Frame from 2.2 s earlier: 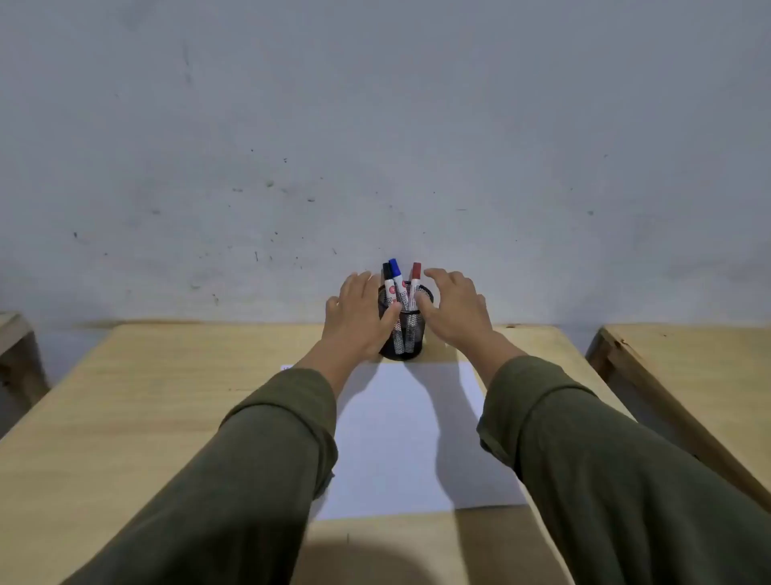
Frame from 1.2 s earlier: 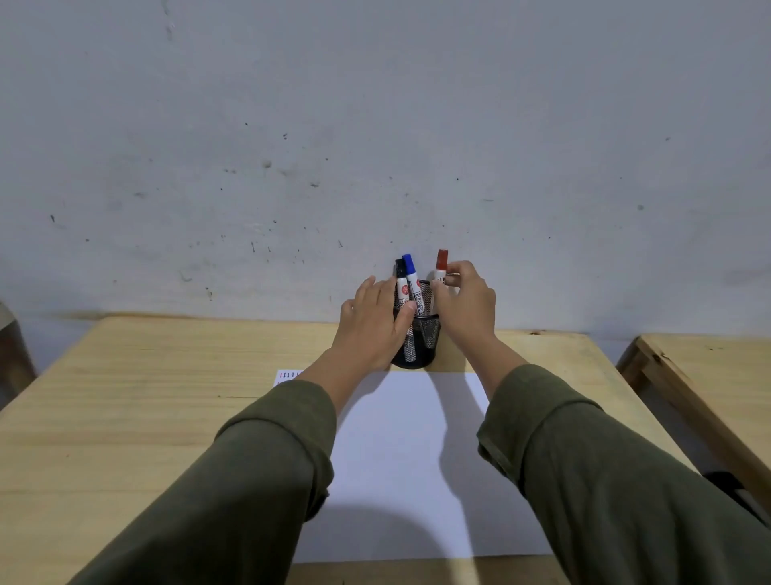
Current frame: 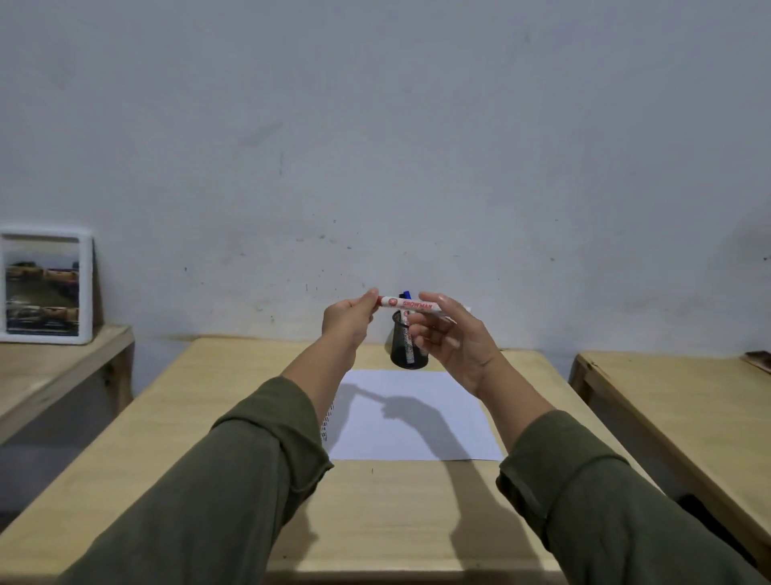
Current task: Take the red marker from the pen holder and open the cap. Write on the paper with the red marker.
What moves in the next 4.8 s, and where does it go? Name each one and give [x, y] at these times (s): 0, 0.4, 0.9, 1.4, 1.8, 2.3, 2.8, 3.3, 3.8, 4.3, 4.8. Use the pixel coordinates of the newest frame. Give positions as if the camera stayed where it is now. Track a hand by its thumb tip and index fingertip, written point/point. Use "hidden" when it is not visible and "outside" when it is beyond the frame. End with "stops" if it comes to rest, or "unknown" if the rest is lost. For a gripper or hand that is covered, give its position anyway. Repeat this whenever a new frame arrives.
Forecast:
red marker: [417, 305] [441, 315] [443, 318] [434, 322] [409, 382] [386, 391] [370, 410] [367, 417] [361, 420] [362, 420] [379, 413]
red marker cap: [375, 300] [392, 299] [397, 300] [374, 300] hidden hidden hidden hidden hidden hidden hidden
left hand: [377, 289]/[380, 304] [385, 289]/[397, 283] [391, 292]/[396, 285] [366, 283]/[377, 297] [301, 380]/[300, 375] [292, 422]/[293, 421] [315, 448]/[288, 407] [316, 448]/[287, 404] [315, 449]/[286, 403] [314, 448]/[286, 403] [289, 422]/[296, 413]
right hand: [431, 296]/[417, 300] [432, 299]/[420, 302] [424, 298]/[416, 303] [409, 309]/[403, 306] [379, 374]/[377, 366] [365, 391]/[359, 396] [341, 417]/[339, 419] [340, 430]/[336, 429] [334, 431]/[329, 431] [334, 431]/[330, 433] [351, 412]/[345, 416]

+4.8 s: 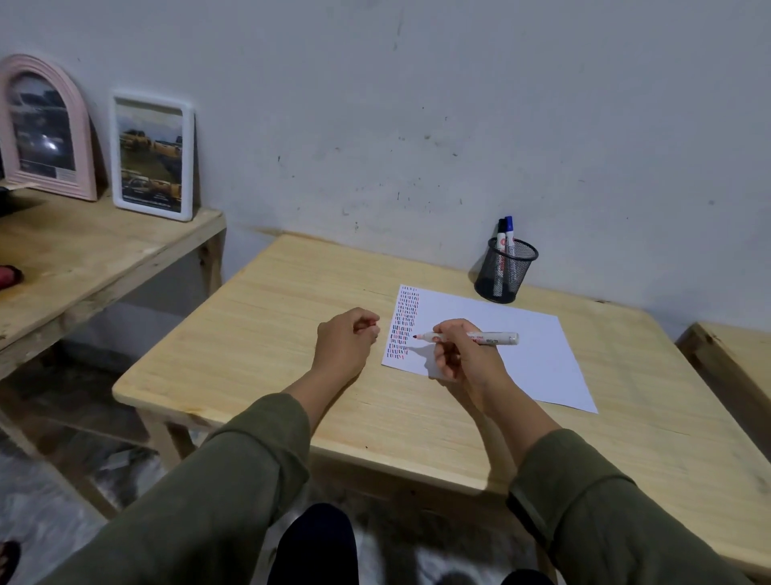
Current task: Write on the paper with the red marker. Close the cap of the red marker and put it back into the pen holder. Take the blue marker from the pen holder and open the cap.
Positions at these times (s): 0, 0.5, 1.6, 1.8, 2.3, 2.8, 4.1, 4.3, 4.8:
red marker: [470, 338] [547, 289] [584, 277] [558, 261] [547, 230] [558, 192] [527, 232] stops
red marker cap: hidden [451, 274] [500, 269] [484, 247] [523, 196] [574, 175] hidden hidden hidden
left hand: [373, 328]/[379, 321] [443, 262]/[447, 262] [491, 265]/[493, 263] [472, 245]/[478, 237] [524, 203]/[512, 196] [506, 234]/[497, 227] [507, 241]/[500, 232] stops
right hand: [440, 331]/[434, 334] [493, 285]/[493, 280] [520, 267]/[517, 272] [518, 271]/[509, 253] [523, 249]/[530, 216] [538, 214]/[581, 160] [517, 247]/[506, 209] [513, 249]/[503, 215] [511, 234]/[516, 217]

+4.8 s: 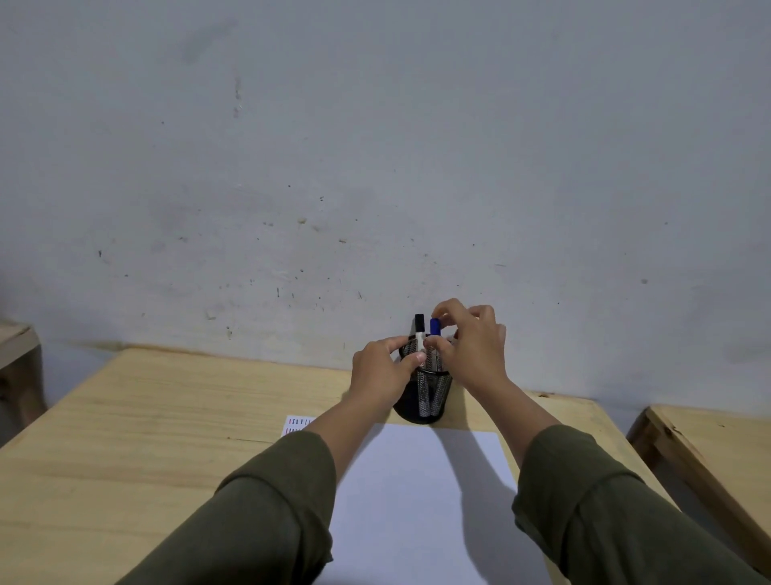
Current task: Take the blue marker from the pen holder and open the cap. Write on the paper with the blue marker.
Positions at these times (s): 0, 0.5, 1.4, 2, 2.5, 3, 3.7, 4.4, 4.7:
blue marker: [434, 358] [440, 299] [465, 526] [491, 446] [470, 446] [441, 445] [419, 439] [381, 540] [374, 547]
blue marker cap: [435, 327] [472, 251] [383, 434] [387, 396] [375, 397] [349, 404] [321, 390] [225, 521] [235, 536]
left hand: [423, 350]/[411, 335] [436, 320]/[436, 312] [384, 395]/[392, 391] [374, 375]/[395, 356] [358, 373]/[377, 371] [340, 379]/[350, 383] [320, 353]/[323, 372] [232, 527]/[237, 516] [237, 545]/[224, 501]
right hand: [428, 335]/[431, 313] [460, 267]/[489, 234] [434, 479]/[410, 459] [468, 410]/[446, 411] [444, 420]/[435, 420] [411, 418]/[401, 429] [393, 411]/[378, 418] [365, 492]/[341, 514] [335, 532]/[326, 517]

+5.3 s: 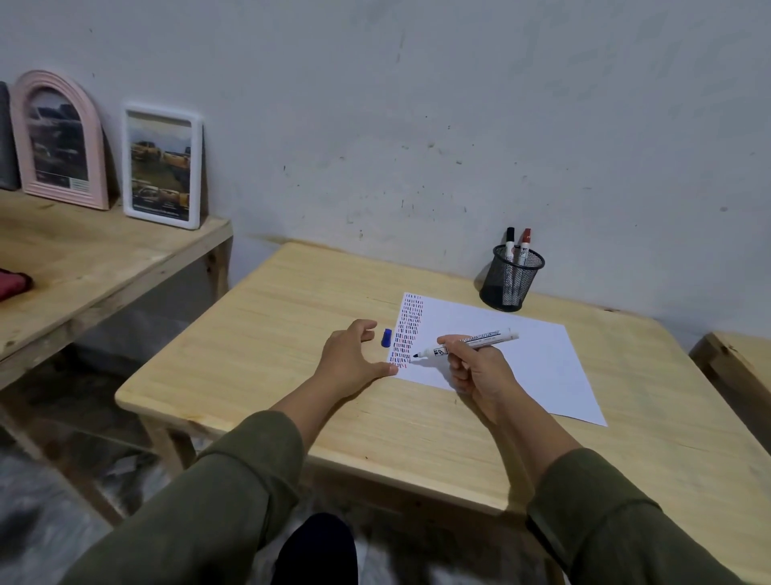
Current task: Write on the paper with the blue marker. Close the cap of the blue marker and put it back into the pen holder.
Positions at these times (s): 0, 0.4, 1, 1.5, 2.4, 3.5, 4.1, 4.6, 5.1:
blue marker: [466, 345] [461, 346] [457, 350] [461, 348] [541, 288] [535, 261] [560, 237] [564, 204] [541, 227]
blue marker cap: [387, 338] [387, 338] [387, 338] [387, 338] [453, 279] [469, 250] [563, 210] [580, 183] [544, 212]
left hand: [397, 368]/[373, 322] [397, 367]/[373, 321] [397, 369]/[373, 321] [397, 366]/[375, 323] [447, 266]/[452, 270] [463, 244]/[470, 240] [509, 223]/[505, 210] [507, 246]/[492, 234] [504, 255]/[493, 240]
right hand: [443, 344]/[436, 344] [438, 344]/[430, 346] [435, 350]/[427, 353] [436, 346]/[430, 350] [506, 283]/[492, 283] [514, 266]/[499, 253] [531, 262]/[567, 204] [533, 228]/[591, 165] [520, 249]/[545, 199]

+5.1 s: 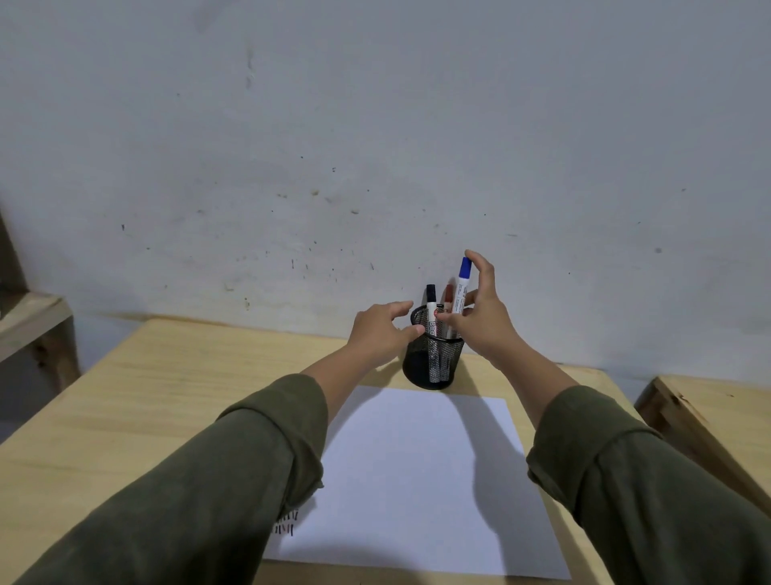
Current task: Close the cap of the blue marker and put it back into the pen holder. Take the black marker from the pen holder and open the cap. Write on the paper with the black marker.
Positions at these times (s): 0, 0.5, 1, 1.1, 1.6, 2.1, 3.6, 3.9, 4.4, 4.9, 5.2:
blue marker: [458, 304] [442, 329] [437, 332] stops
black marker: [432, 332] [432, 332] [432, 332] [428, 330] [434, 320] [464, 331] [458, 533] [450, 522] [384, 531] [361, 521] [355, 524]
blue marker cap: [465, 268] [446, 296] [438, 294] stops
black marker cap: [431, 293] [431, 293] [431, 293] [430, 293] [447, 284] [437, 263] [303, 377] [272, 431] [236, 494] stops
left hand: [422, 325]/[410, 303] [422, 324]/[420, 308] [422, 325]/[418, 308] [422, 325]/[418, 308] [422, 325]/[417, 308] [428, 263]/[436, 251] [300, 340]/[307, 364] [242, 432]/[242, 429] [251, 493]/[248, 477] [266, 529]/[233, 462] [268, 529]/[231, 461]
right hand: [441, 315]/[464, 252] [441, 313]/[442, 282] [439, 303]/[432, 275] [437, 302]/[431, 277] [441, 294]/[452, 268] [445, 280]/[455, 262] [420, 405]/[400, 413] [407, 442]/[409, 432] [351, 478]/[348, 483] [332, 497]/[327, 507] [327, 496]/[322, 504]

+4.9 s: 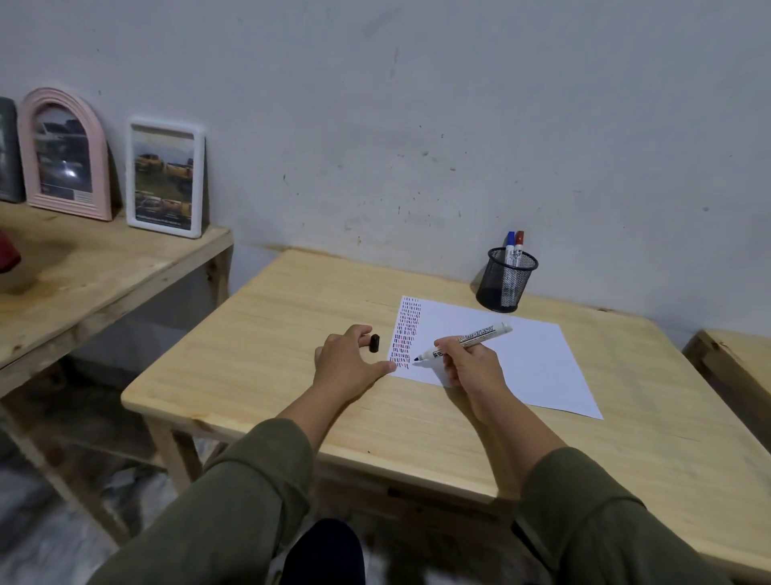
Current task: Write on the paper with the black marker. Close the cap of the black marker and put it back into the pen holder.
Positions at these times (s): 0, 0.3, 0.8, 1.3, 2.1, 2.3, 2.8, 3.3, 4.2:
black marker: [464, 343] [460, 344] [455, 344] [456, 345] [520, 290] [538, 282] [547, 272] [560, 280] [549, 222]
black marker cap: [375, 343] [375, 343] [375, 343] [375, 343] [440, 281] [464, 273] [488, 267] [500, 268] [574, 192]
left hand: [394, 359]/[368, 324] [394, 359]/[367, 323] [394, 358]/[368, 322] [393, 358]/[369, 323] [433, 275]/[438, 277] [458, 265]/[460, 269] [483, 251]/[483, 260] [498, 261]/[496, 262] [510, 243]/[496, 226]
right hand: [439, 341]/[434, 348] [435, 341]/[431, 346] [430, 342]/[427, 346] [433, 346]/[428, 352] [491, 281]/[480, 281] [506, 272]/[490, 271] [517, 263]/[501, 264] [529, 264]/[513, 262] [542, 228]/[580, 177]

